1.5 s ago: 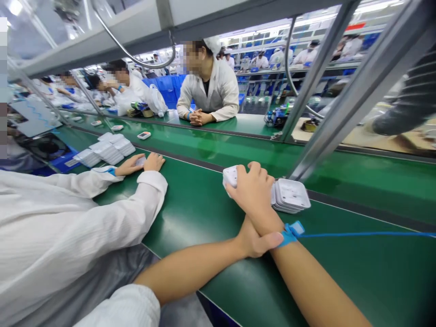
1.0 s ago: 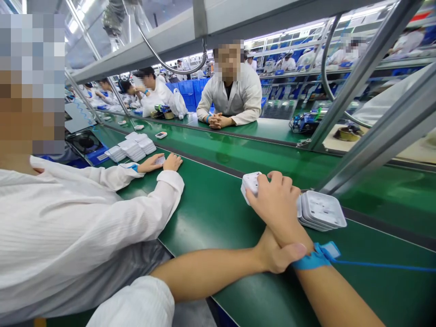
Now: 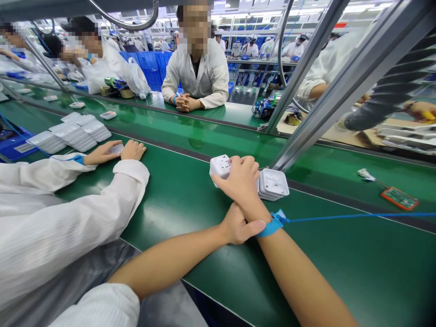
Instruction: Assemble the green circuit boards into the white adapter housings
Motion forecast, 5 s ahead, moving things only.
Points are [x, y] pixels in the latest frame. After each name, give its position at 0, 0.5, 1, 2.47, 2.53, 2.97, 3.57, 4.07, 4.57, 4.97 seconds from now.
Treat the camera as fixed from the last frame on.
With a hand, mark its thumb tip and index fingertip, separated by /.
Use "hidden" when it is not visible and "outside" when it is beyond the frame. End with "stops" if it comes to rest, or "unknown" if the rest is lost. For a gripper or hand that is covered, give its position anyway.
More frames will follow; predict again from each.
left hand: [266, 225]/[268, 210] [266, 228]/[268, 204] [257, 220]/[259, 210] [246, 214]/[249, 208] [246, 214]/[249, 208] [249, 216]/[250, 208] [246, 212]/[246, 200] [253, 216]/[253, 211] stops

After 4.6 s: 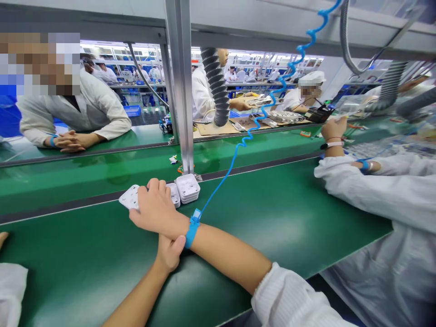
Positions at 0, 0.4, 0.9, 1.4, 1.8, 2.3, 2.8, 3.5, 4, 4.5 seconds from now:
left hand: [182, 233]/[185, 221] [182, 233]/[186, 222] [182, 233]/[187, 225] [187, 241]/[194, 226] [187, 238]/[189, 217] [187, 236]/[192, 221] [184, 232]/[187, 218] [183, 232]/[187, 223] [179, 232]/[184, 221] [170, 232]/[177, 223]
right hand: [135, 209]/[143, 198] [133, 210]/[142, 199] [134, 210]/[141, 198] [132, 213]/[142, 202] [143, 199]/[143, 197] [145, 197]/[144, 200] [140, 200]/[145, 197] [136, 201]/[142, 198] [134, 204]/[142, 196] [133, 211]/[141, 199]

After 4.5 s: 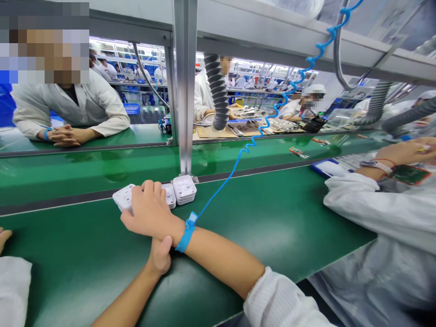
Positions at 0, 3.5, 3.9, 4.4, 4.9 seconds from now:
left hand: [165, 232]/[172, 224] [175, 235]/[181, 231] [191, 235]/[193, 238] unknown

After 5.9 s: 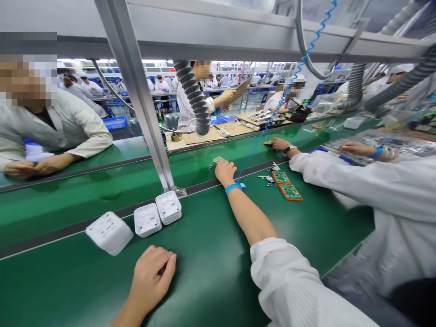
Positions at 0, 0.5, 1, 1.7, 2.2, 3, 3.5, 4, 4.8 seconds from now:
green circuit board with orange rim and wires: [218, 161] [176, 222] [212, 266] outside outside outside outside outside outside
left hand: [171, 256]/[176, 264] [178, 258]/[181, 254] [195, 251]/[204, 236] [201, 293]/[176, 272] [194, 258]/[187, 256] [195, 254]/[194, 259] [194, 249]/[190, 247] [193, 251]/[191, 245] [191, 243]/[188, 238]
right hand: [220, 165]/[219, 163] [204, 188]/[205, 189] [225, 245]/[221, 240] [206, 254]/[201, 255] [199, 238]/[193, 234] [195, 249]/[193, 252] [198, 244]/[196, 239] [199, 248]/[197, 253] [196, 246]/[194, 250]

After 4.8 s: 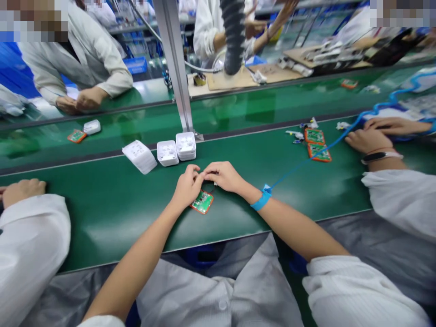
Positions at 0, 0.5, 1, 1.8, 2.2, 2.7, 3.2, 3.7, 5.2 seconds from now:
green circuit board with orange rim and wires: [202, 202] [215, 198] [228, 195] [224, 201] hidden hidden hidden hidden hidden
white square adapter housing: [185, 142] [184, 141] [199, 184] [202, 195] [204, 191] [200, 194] [196, 196] [197, 196] [203, 188]
left hand: [202, 173]/[200, 170] [190, 151]/[184, 129] [198, 189]/[198, 175] [204, 207]/[205, 177] [203, 202]/[201, 185] [209, 208]/[205, 190] [208, 207]/[204, 192] [207, 207]/[203, 192] [203, 195]/[202, 184]
right hand: [206, 176]/[204, 179] [215, 178]/[216, 170] [212, 179]/[206, 176] [203, 187]/[203, 189] [201, 195]/[206, 186] [208, 190]/[210, 190] [208, 188]/[209, 193] [211, 193]/[211, 192] [211, 185]/[215, 184]

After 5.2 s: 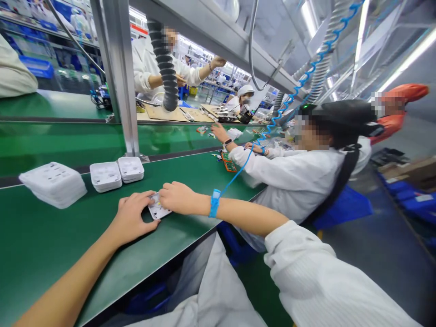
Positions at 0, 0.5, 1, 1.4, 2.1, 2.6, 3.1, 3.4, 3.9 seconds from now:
green circuit board with orange rim and wires: hidden [181, 203] [177, 205] [180, 182] [98, 134] stops
white square adapter housing: [159, 206] [158, 206] [155, 207] [163, 172] [113, 138] stops
green circuit board with orange rim and wires: [202, 130] [202, 130] [202, 130] [202, 130] [160, 142] [178, 141] [193, 178] [165, 191] [167, 187]
left hand: [156, 219]/[153, 208] [153, 214]/[154, 201] [150, 215]/[155, 205] [152, 215]/[157, 197] [151, 217]/[153, 207] [146, 203]/[146, 201] [143, 189]/[145, 191] [152, 199]/[154, 201] [160, 205]/[160, 206]
right hand: [163, 205]/[167, 205] [162, 208]/[152, 197] [160, 211]/[157, 199] [165, 176]/[166, 173] [160, 147]/[162, 142] [166, 151]/[173, 140] [153, 200]/[162, 190] [163, 196]/[161, 195] [163, 193]/[165, 188]

